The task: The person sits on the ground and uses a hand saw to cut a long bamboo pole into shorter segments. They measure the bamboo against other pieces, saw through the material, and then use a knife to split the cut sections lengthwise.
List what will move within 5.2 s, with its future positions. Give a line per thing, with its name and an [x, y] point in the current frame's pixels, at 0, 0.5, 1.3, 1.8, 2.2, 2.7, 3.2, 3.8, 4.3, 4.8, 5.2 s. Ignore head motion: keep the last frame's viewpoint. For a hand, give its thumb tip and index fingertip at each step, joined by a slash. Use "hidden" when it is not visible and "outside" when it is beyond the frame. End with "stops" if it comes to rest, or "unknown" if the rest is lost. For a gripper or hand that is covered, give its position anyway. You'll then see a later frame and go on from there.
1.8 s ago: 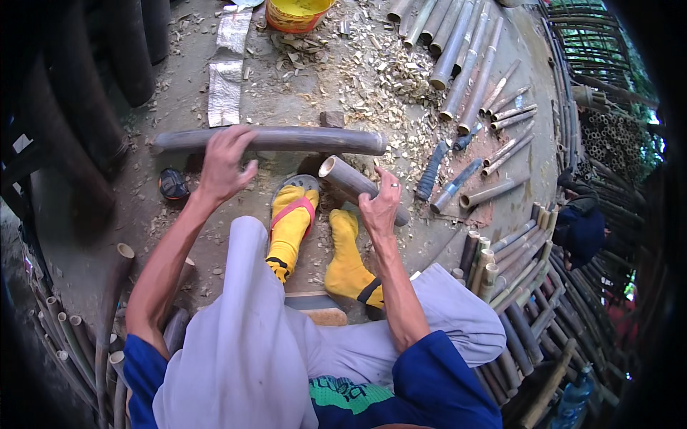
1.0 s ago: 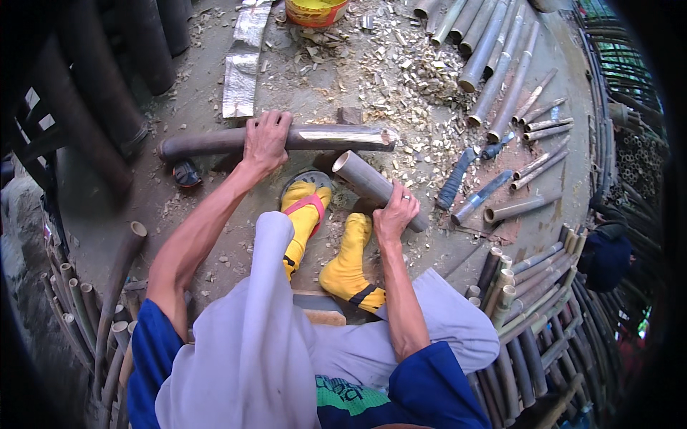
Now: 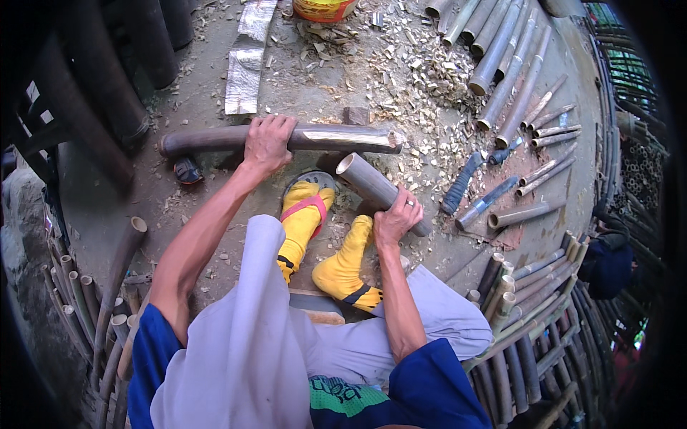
long dark bamboo pole: [281, 137] [280, 136] [280, 136] [282, 137] [313, 127] [317, 136] [319, 136] stops
short notched bamboo tube: [383, 193] [383, 193] [383, 193] [383, 194] [385, 193] [381, 193] [383, 192] [369, 187] [331, 167] [319, 166] [468, 163]
left hand: [284, 149]/[294, 122] [282, 148]/[291, 122] [281, 147]/[291, 123] [280, 152]/[288, 124] [308, 142]/[323, 110] [264, 151]/[271, 124] [257, 151]/[266, 123] [319, 164]/[326, 142] [264, 170]/[270, 154] [256, 166]/[263, 160] [269, 152]/[271, 123]
right hand: [391, 211]/[401, 186] [388, 209]/[398, 187] [390, 209]/[398, 187] [389, 211]/[399, 188] [388, 211]/[400, 188] [392, 210]/[400, 187] [390, 210]/[400, 187] [374, 205]/[381, 176] [377, 189]/[407, 163] [381, 174]/[375, 172] [528, 216]/[518, 201]

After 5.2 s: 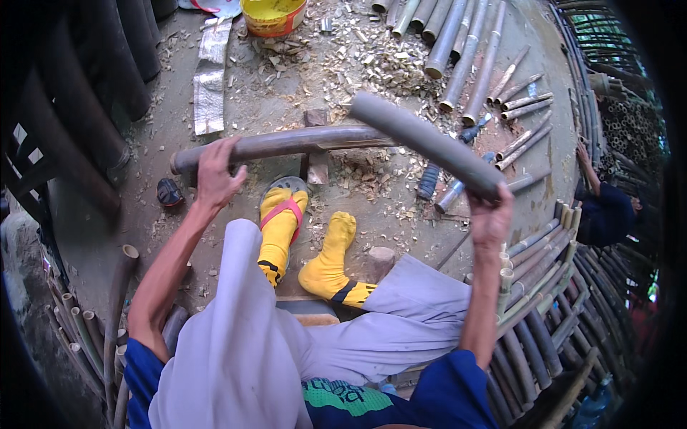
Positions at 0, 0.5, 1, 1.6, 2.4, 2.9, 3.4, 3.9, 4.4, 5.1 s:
long dark bamboo pole: [288, 143] [285, 140] [292, 143] [295, 135] [305, 148] [302, 137] [304, 143] [307, 147] stops
short notched bamboo tube: [429, 142] [439, 176] [405, 193] [405, 190] [411, 196] stops
hand saw with white handle: [453, 252] [453, 252] [453, 252] [453, 252] [447, 264] [444, 275] [476, 249] [387, 204] [380, 219] [379, 171]
left hand: [240, 165]/[238, 137] [261, 155]/[268, 127] [259, 155]/[266, 130] [263, 150]/[270, 125] [220, 119]/[240, 93] [290, 146]/[301, 121] [294, 145]/[304, 126] [342, 138]/[338, 122] [352, 142]/[336, 134] [352, 142]/[339, 131]
right hand: [504, 184]/[491, 172] [454, 223]/[481, 211] [387, 241]/[410, 223] [381, 235]/[403, 222] [388, 306]/[402, 297] [396, 306]/[408, 297] [426, 310]/[435, 305] [376, 270]/[395, 251] [379, 298]/[395, 276] [369, 247]/[383, 219]

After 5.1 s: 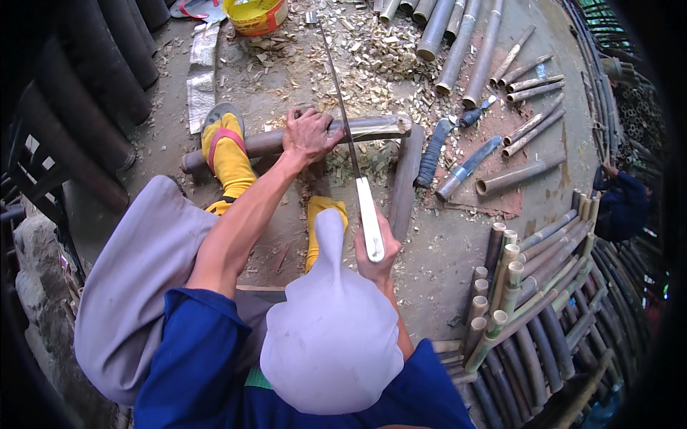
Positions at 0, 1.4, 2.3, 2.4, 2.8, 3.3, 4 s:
hand saw with white handle: [353, 156] [346, 143] [338, 144] [343, 138] [345, 135] [348, 127] [328, 132]
left hand: [340, 130]/[328, 121] [328, 145]/[323, 128] [324, 147]/[318, 128] [324, 143]/[323, 124] [327, 142]/[326, 126] [332, 141]/[330, 126] [318, 141]/[317, 121]
right hand: [359, 236]/[373, 206] [355, 216]/[360, 205] [350, 215]/[357, 193] [356, 220]/[363, 201] [356, 210]/[360, 200] [357, 213]/[369, 186] [368, 242]/[400, 213]

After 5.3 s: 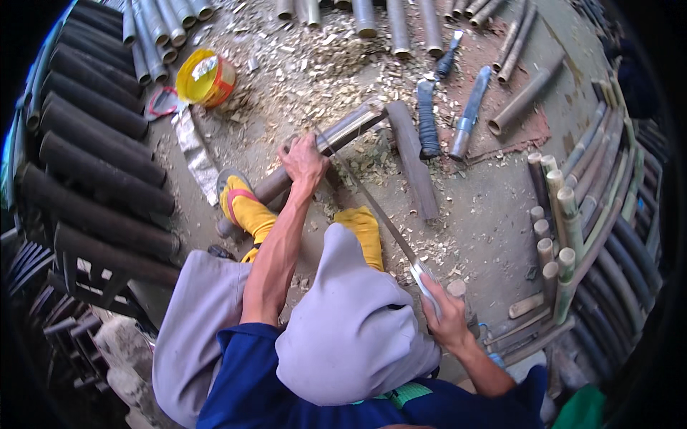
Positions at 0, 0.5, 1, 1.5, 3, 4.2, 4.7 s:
hand saw with white handle: [389, 223] [387, 221] [386, 206] [379, 189] [371, 188] [308, 111] [518, 187]
left hand: [320, 155]/[313, 142] [320, 155]/[315, 142] [326, 150]/[323, 136] [328, 148]/[324, 135] [326, 146]/[321, 133] [326, 152]/[320, 140] [361, 131]/[351, 99]
right hand: [425, 297]/[423, 274] [428, 298]/[427, 275] [422, 280]/[420, 257] [418, 262]/[417, 242] [408, 237]/[407, 217] [361, 172]/[358, 151] [496, 265]/[510, 252]

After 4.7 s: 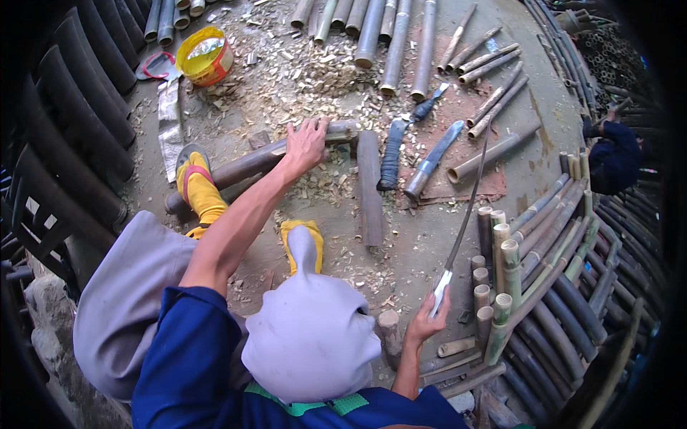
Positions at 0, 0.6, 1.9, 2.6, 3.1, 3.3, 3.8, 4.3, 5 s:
long dark bamboo pole: [263, 159] [230, 174] [230, 174] [233, 175] [241, 184] [241, 192] [242, 194] [242, 187] [244, 181]
hand saw with white handle: [464, 227] [439, 262] [432, 186] stops
short split bamboo offcut: [337, 131] [359, 176] hidden hidden hidden hidden hidden hidden hidden
pale green bamboo pole: [326, 17] [326, 17] [326, 17] [326, 17] [326, 17] outside [313, 23] outside [309, 19]
thin reddish-brown bamboo strip: hidden hidden [313, 21] [313, 21] [313, 21] [314, 24] [296, 97] [320, 65] [330, 94]
left hand: [324, 152]/[324, 120] [367, 186]/[356, 170] [172, 160]/[173, 146] [197, 215]/[189, 189] [213, 209]/[208, 184] [213, 213]/[207, 186] [213, 213]/[209, 186] [216, 210]/[213, 185] [213, 203]/[211, 178]
right hand: [432, 299]/[447, 288] [402, 303]/[420, 295] [303, 207]/[302, 192] [360, 239]/[361, 226] [325, 69]/[326, 61] [314, 42]/[321, 37] [301, 125]/[313, 119] [327, 27]/[328, 35] [324, 45]/[351, 34]

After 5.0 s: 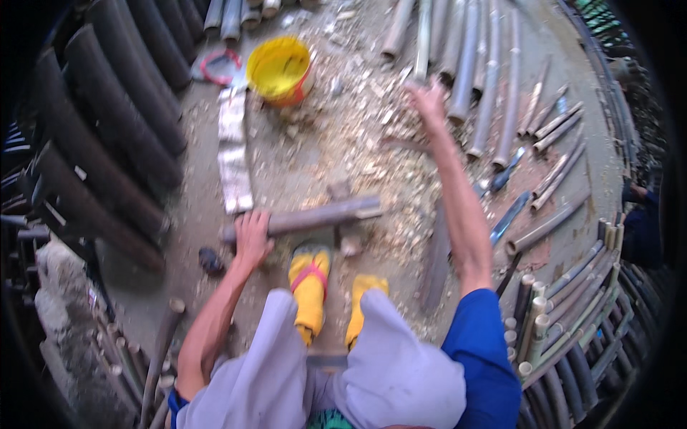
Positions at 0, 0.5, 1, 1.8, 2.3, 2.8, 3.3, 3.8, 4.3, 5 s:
long dark bamboo pole: [303, 220] [297, 219] [293, 215] [316, 253] [315, 221] [310, 217] [311, 219] [307, 215] [308, 215] [329, 210]
hand saw with white handle: [505, 282] [505, 282] [505, 282] [505, 282] [505, 282] [478, 329] [486, 348] [414, 291] [399, 268] [487, 351]
left hand: [268, 239]/[268, 214] [277, 240]/[277, 212] [292, 232]/[290, 201] [316, 272]/[308, 235] [316, 238]/[311, 206] [302, 219]/[302, 180] [327, 183]/[314, 172] [367, 193]/[359, 184] [371, 196]/[357, 188] [366, 211]/[363, 181]
right hand: [405, 86]/[432, 77] [367, 256]/[374, 242] [425, 263]/[433, 251] [392, 220]/[388, 210] [431, 257]/[440, 244] [439, 357]/[454, 347] [445, 381]/[464, 369] [403, 334]/[416, 313] [395, 300]/[408, 275] [448, 375]/[464, 368]

